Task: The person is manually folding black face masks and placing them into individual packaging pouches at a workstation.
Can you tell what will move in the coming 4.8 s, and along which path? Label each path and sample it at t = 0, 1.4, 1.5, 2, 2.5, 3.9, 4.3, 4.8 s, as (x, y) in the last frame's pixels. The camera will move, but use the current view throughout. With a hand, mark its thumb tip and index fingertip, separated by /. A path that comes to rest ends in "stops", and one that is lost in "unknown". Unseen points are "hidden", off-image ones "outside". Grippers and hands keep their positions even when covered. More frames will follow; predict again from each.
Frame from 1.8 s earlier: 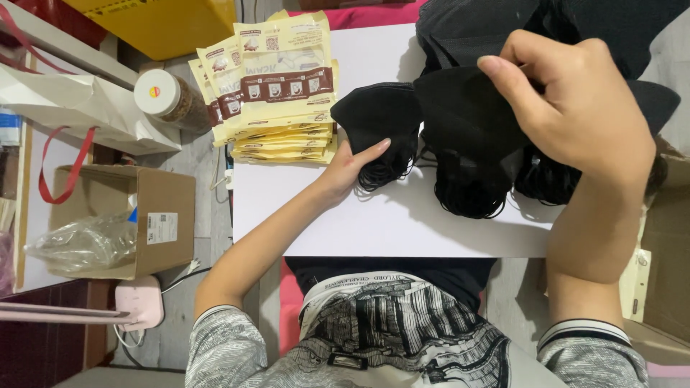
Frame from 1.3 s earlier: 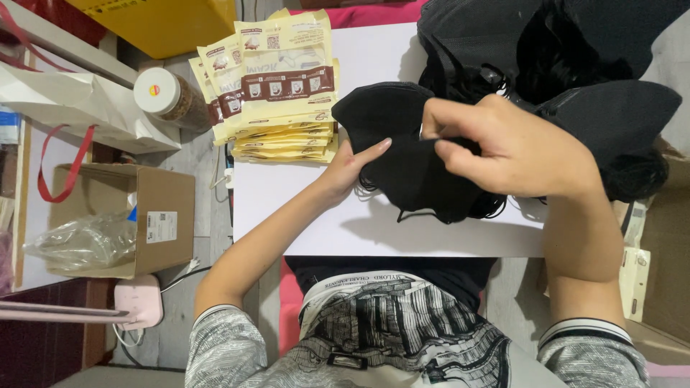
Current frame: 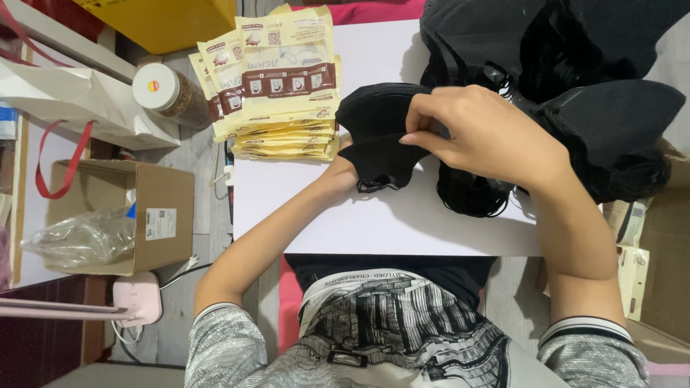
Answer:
stack of black face masks: (379, 113) (382, 130) (381, 131) (383, 137) (392, 190) (369, 195) (386, 203) (382, 222)
single black face mask: (388, 157) (383, 135) (383, 136) hidden hidden hidden hidden hidden
left hand: (391, 145)/(393, 130) (388, 163)/(390, 137) (388, 165)/(389, 137) (356, 186)/(392, 140) (380, 207)/(387, 159) (379, 210)/(369, 194) (369, 221)/(356, 187) (351, 264)/(371, 205)
right hand: (407, 142)/(419, 134) (402, 107)/(422, 100) (401, 108)/(422, 97) (397, 113)/(410, 76) (389, 184)/(385, 122) (358, 217)/(366, 164) (393, 209)/(414, 181) (401, 233)/(418, 210)

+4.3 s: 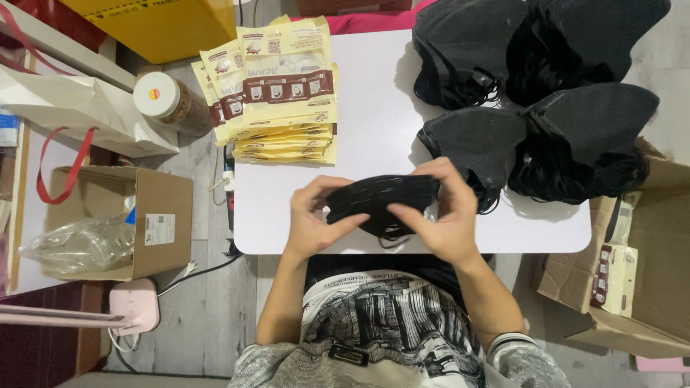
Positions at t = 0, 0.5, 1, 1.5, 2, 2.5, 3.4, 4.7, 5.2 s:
stack of black face masks: (383, 200) (378, 217) (386, 210) (355, 146) (368, 137) (366, 142) (372, 145) (367, 144) (364, 139)
left hand: (366, 218)/(353, 186) (350, 258)/(368, 201) (372, 228)/(383, 205) (350, 164)/(341, 165) (361, 150)/(355, 158) (355, 152)/(344, 164) (365, 146)/(364, 150) (357, 153)/(343, 158) (353, 156)/(337, 160)
right hand: (389, 206)/(409, 178) (397, 228)/(413, 206) (401, 216)/(417, 193) (390, 180)/(411, 159) (384, 172)/(383, 156) (385, 167)/(383, 172) (393, 163)/(400, 146) (385, 165)/(384, 169) (383, 168)/(387, 158)

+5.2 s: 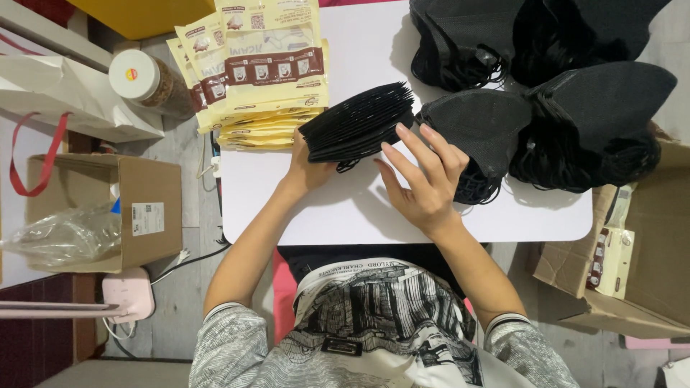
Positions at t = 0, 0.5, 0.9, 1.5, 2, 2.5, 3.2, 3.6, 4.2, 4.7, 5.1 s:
stack of black face masks: (357, 125) (355, 119) (354, 118) (354, 117) (353, 118) (357, 124) (360, 129) (362, 131) (364, 135) (363, 136) (367, 141)
left hand: (346, 144)/(328, 148) (343, 137)/(330, 146) (340, 141)/(329, 150) (338, 142)/(335, 141) (338, 149)/(337, 140) (350, 138)/(337, 149) (347, 137)/(331, 150) (345, 144)/(329, 156) (364, 134)/(357, 142) (372, 128)/(368, 125) (369, 140)/(374, 116)
right hand: (378, 158)/(381, 148) (378, 160)/(381, 142) (378, 161)/(378, 142) (375, 161)/(379, 140) (375, 161)/(374, 140) (378, 165)/(374, 159) (373, 179)/(384, 140) (373, 185)/(379, 161) (383, 182)/(387, 135) (378, 187)/(382, 156) (387, 174)/(392, 125)

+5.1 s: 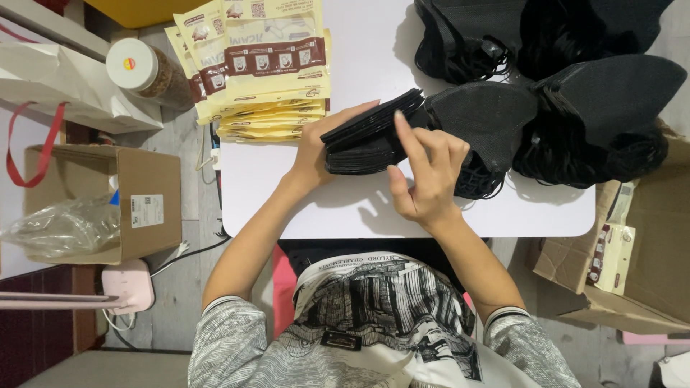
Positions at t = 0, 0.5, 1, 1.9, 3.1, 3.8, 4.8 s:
stack of black face masks: (371, 134) (369, 134) (370, 137) (373, 145) (355, 152) (373, 146) (366, 140)
left hand: (373, 133)/(378, 108) (371, 132)/(378, 107) (374, 139)/(378, 108) (373, 139)/(379, 109) (349, 192)/(360, 173) (331, 193)/(378, 172) (359, 166)/(370, 141)
right hand: (391, 168)/(397, 118) (393, 179)/(387, 144) (389, 174)/(392, 122) (390, 176)/(390, 152) (368, 162)/(425, 94) (391, 152)/(443, 117) (403, 143)/(398, 132)

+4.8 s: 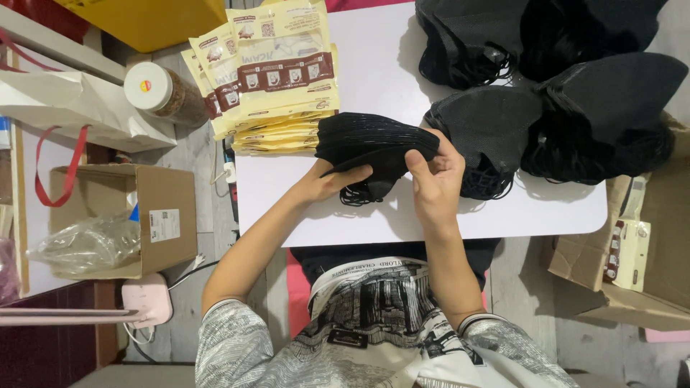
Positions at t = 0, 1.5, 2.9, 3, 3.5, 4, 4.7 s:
left hand: (370, 171)/(380, 147) (385, 165)/(378, 152) (373, 148)/(353, 162) (370, 149)/(351, 163) (361, 157)/(341, 167) stops
right hand: (412, 147)/(407, 137) (424, 150)/(421, 131) (404, 158)/(425, 143) (404, 158)/(425, 143) (403, 158)/(423, 141) (400, 162)/(411, 147) (401, 162)/(404, 155)

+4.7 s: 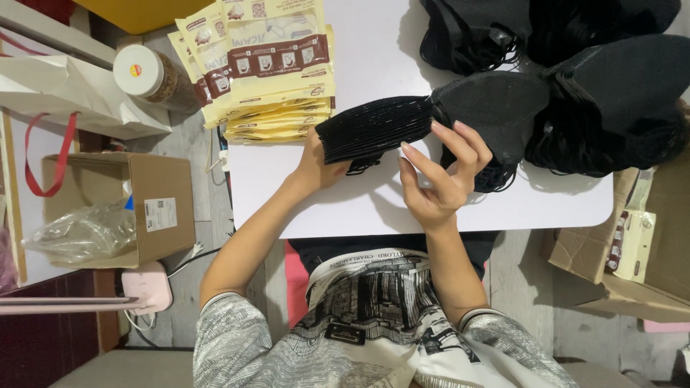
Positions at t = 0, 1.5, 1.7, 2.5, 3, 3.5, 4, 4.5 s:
left hand: (361, 144)/(340, 158) (360, 149)/(335, 152) (356, 150)/(335, 157) (356, 147)/(332, 155) (357, 148)/(336, 155) (356, 148)/(331, 160) (364, 144)/(344, 153) (366, 151)/(356, 148)
right hand: (400, 155)/(404, 147) (397, 151)/(402, 155) (398, 156)/(416, 134) (397, 150)/(403, 153) (395, 152)/(398, 158) (393, 153)/(397, 160) (395, 150)/(414, 130) (401, 149)/(401, 150)

